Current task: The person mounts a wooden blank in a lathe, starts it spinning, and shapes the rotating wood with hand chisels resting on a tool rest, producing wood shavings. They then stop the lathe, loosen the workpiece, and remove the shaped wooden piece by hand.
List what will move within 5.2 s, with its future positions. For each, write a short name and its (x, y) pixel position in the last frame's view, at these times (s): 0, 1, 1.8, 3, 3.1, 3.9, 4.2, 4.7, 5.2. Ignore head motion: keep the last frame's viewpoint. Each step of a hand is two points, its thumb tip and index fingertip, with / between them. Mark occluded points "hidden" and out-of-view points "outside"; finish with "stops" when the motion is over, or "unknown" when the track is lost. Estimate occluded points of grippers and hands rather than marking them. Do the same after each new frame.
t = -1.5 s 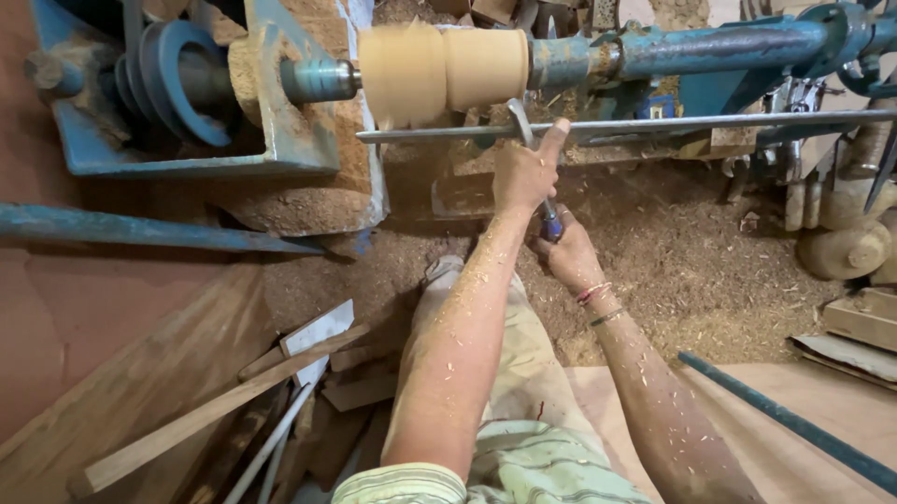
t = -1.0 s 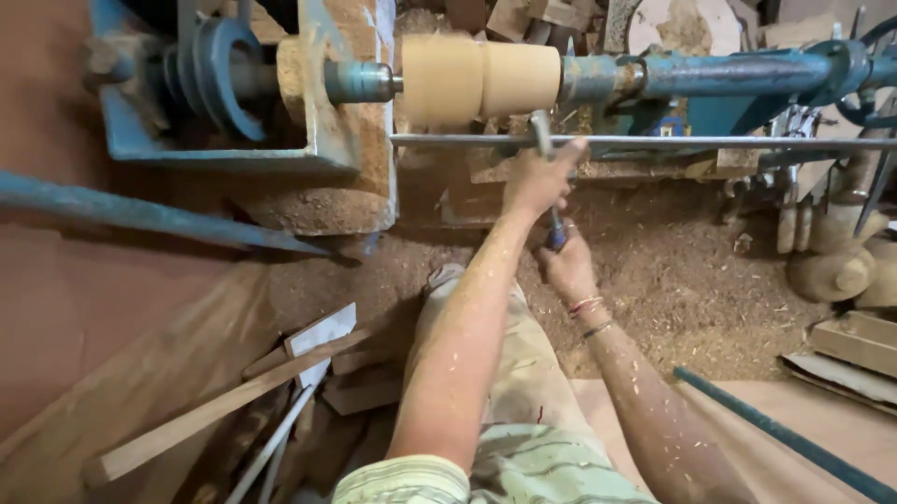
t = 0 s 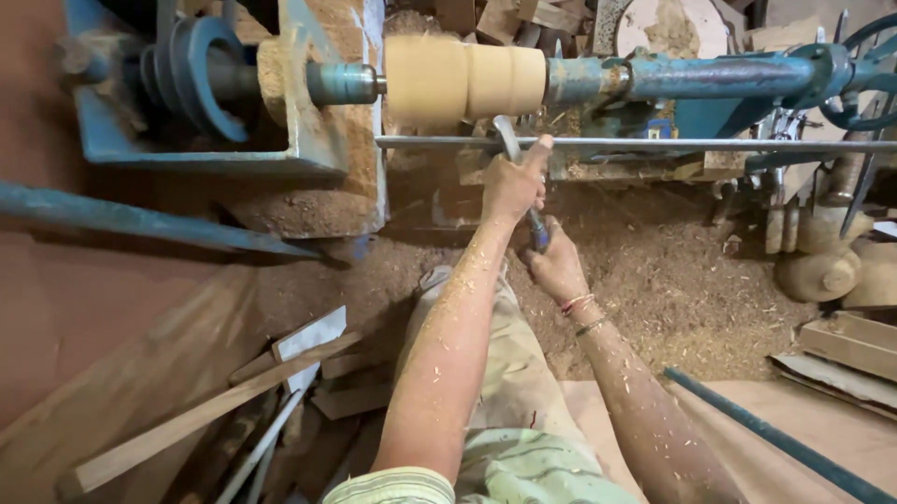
steel gouge chisel with blue-collared handle: (527, 203) (541, 202) (546, 203) (533, 205) (534, 206) (543, 206) (543, 207) (547, 204) (531, 207)
left hand: (550, 140)/(541, 177) (563, 134)/(554, 175) (565, 132)/(560, 168) (547, 139)/(546, 169) (549, 140)/(548, 172) (558, 136)/(554, 172) (560, 136)/(557, 173) (563, 132)/(559, 172) (546, 140)/(548, 171)
right hand: (520, 251)/(531, 231) (531, 252)/(541, 225) (538, 250)/(548, 227) (531, 249)/(542, 226) (532, 247)/(544, 227) (540, 252)/(553, 225) (541, 252)/(554, 234) (541, 249)/(556, 225) (532, 249)/(544, 234)

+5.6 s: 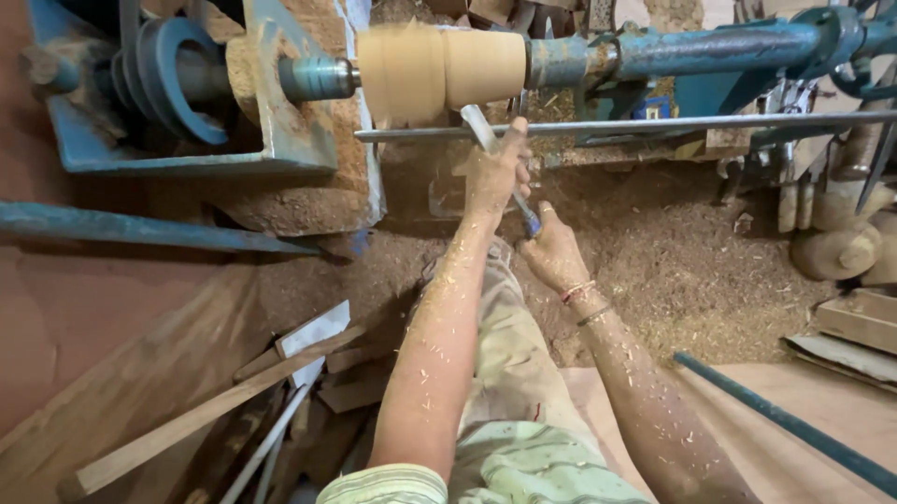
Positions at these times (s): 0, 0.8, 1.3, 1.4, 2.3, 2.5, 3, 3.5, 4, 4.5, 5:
steel gouge chisel with blue-collared handle: (514, 193) (527, 191) (532, 192) (533, 191) (532, 192) (544, 188) (551, 189) (525, 195) (535, 195) stops
left hand: (521, 124)/(525, 153) (537, 120)/(538, 151) (543, 118)/(542, 153) (542, 117)/(542, 153) (540, 122)/(545, 151) (558, 116)/(557, 155) (560, 114)/(563, 148) (537, 126)/(537, 159) (541, 121)/(541, 151) (544, 131)/(545, 163) (544, 122)/(545, 151)
right hand: (520, 238)/(534, 210) (527, 239)/(541, 216) (537, 242)/(552, 211) (539, 240)/(550, 219) (538, 238)/(551, 223) (538, 237)/(551, 214) (549, 239)/(565, 222) (530, 241)/(543, 215) (533, 243)/(546, 217) (533, 244)/(551, 225) (533, 244)/(551, 224)

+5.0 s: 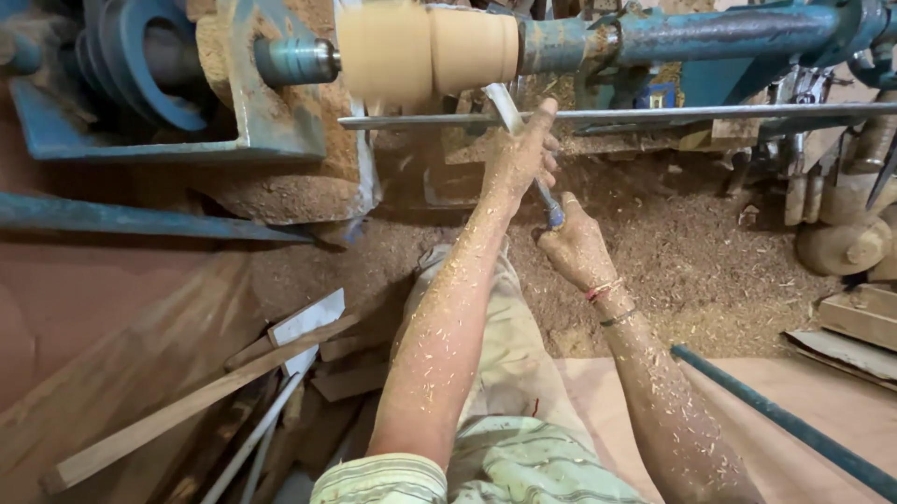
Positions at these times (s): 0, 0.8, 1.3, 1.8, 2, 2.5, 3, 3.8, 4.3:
left hand: (552, 105)/(552, 136) (560, 101)/(559, 136) (535, 108)/(540, 146) (545, 107)/(544, 135) (547, 104)/(545, 137) (549, 107)/(550, 145) (545, 107)/(545, 131) (561, 107)/(560, 136) (531, 110)/(536, 149)

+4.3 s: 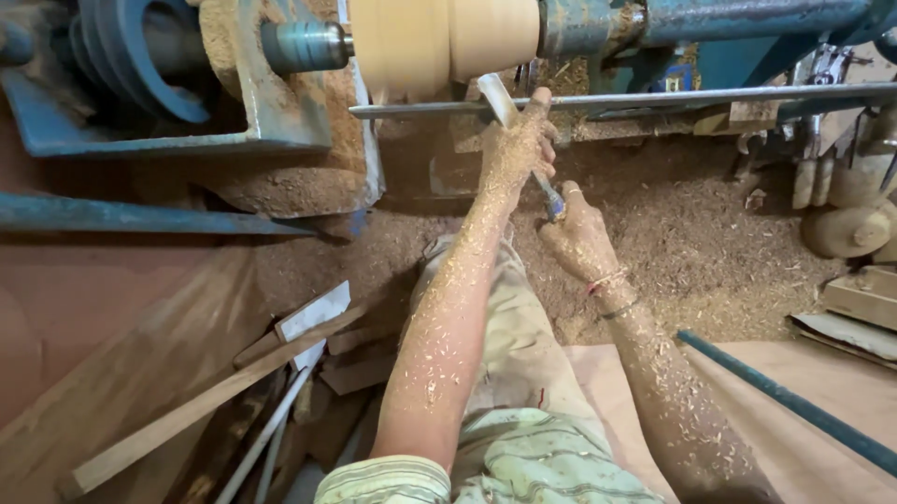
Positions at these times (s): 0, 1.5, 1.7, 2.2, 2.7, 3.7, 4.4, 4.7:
steel gouge chisel with blue-collared handle: (538, 172) (555, 169) (528, 185) (505, 177) (500, 175) stops
left hand: (548, 93)/(552, 134) (575, 91)/(573, 118) (536, 106)/(562, 148) (490, 95)/(518, 141) (483, 93)/(513, 140) (533, 113)/(506, 122) (528, 111)/(509, 122) (526, 110)/(510, 123)
right hand: (544, 223)/(557, 199) (543, 234)/(556, 207) (522, 243)/(516, 223) (480, 227)/(498, 224) (479, 225)/(496, 221) (479, 226)/(492, 205) (475, 225)/(490, 199) (476, 222)/(491, 196)

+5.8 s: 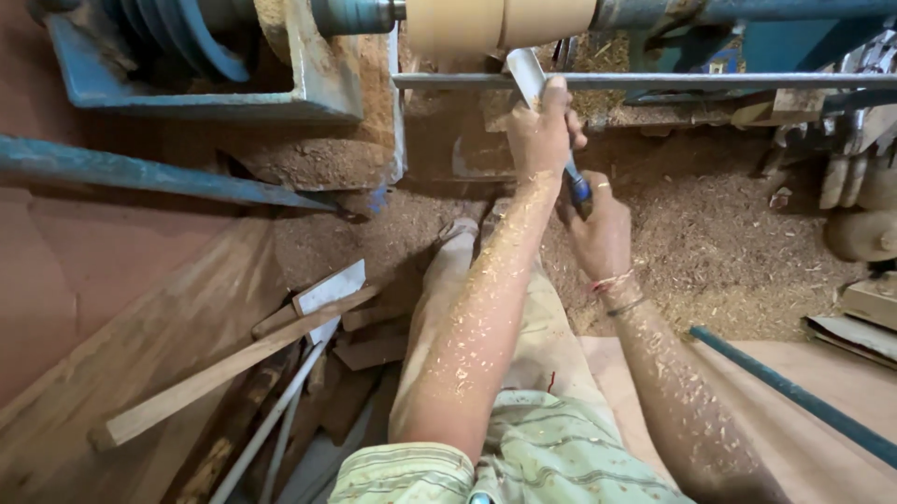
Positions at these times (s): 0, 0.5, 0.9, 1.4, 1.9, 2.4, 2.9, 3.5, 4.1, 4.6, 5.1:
steel gouge chisel with blue-collared handle: (562, 151) (575, 141) (576, 144) (574, 143) (574, 136) (575, 135) (567, 138) (570, 145) (575, 148) (597, 145) (580, 147)
left hand: (560, 79)/(571, 100) (552, 68)/(577, 99) (559, 61)/(581, 94) (576, 61)/(586, 100) (575, 60)/(580, 97) (568, 61)/(575, 82) (552, 65)/(558, 81) (528, 63)/(554, 82) (545, 62)/(567, 86) (577, 58)/(609, 112) (546, 62)/(565, 83)
right hand: (563, 201)/(580, 180) (588, 187)/(602, 163) (585, 190)/(598, 168) (587, 195)/(599, 172) (592, 184)/(606, 157) (593, 180)/(605, 150) (585, 184)/(598, 155) (580, 194)/(596, 177) (587, 196)/(601, 176) (609, 195)/(621, 182) (593, 193)/(608, 177)

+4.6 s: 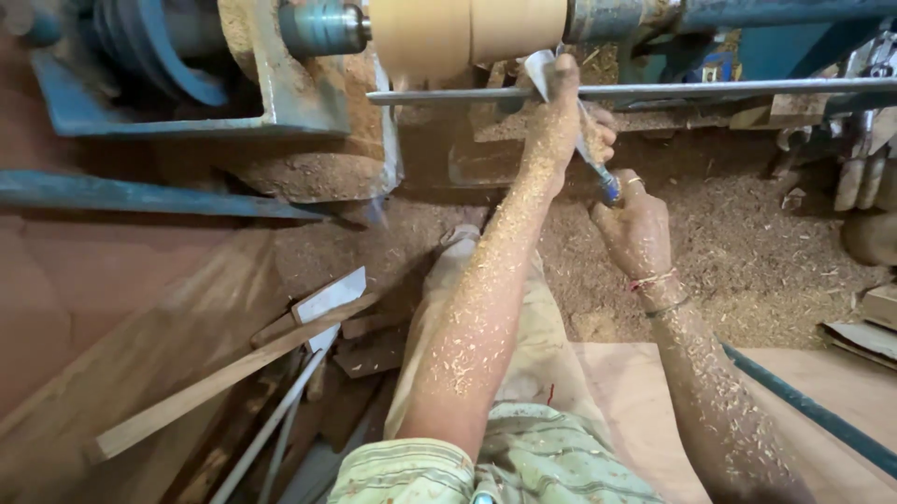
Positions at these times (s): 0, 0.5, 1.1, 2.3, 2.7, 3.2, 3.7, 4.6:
steel gouge chisel with blue-collared handle: (587, 150) (569, 152) (557, 150) (589, 152) hidden hidden hidden hidden
left hand: (564, 63)/(600, 116) (531, 68)/(555, 86) (503, 71)/(539, 94) (613, 59)/outside (613, 53)/outside (621, 102)/(577, 16) (574, 217)/(566, 204) (552, 138)/(534, 137)
right hand: (599, 201)/(611, 187) (582, 199)/(598, 182) (574, 197)/(594, 175) (583, 193)/(597, 193) (552, 116)/(563, 107) (588, 140)/(597, 131) (596, 145)/(600, 139) (605, 140)/(617, 125)

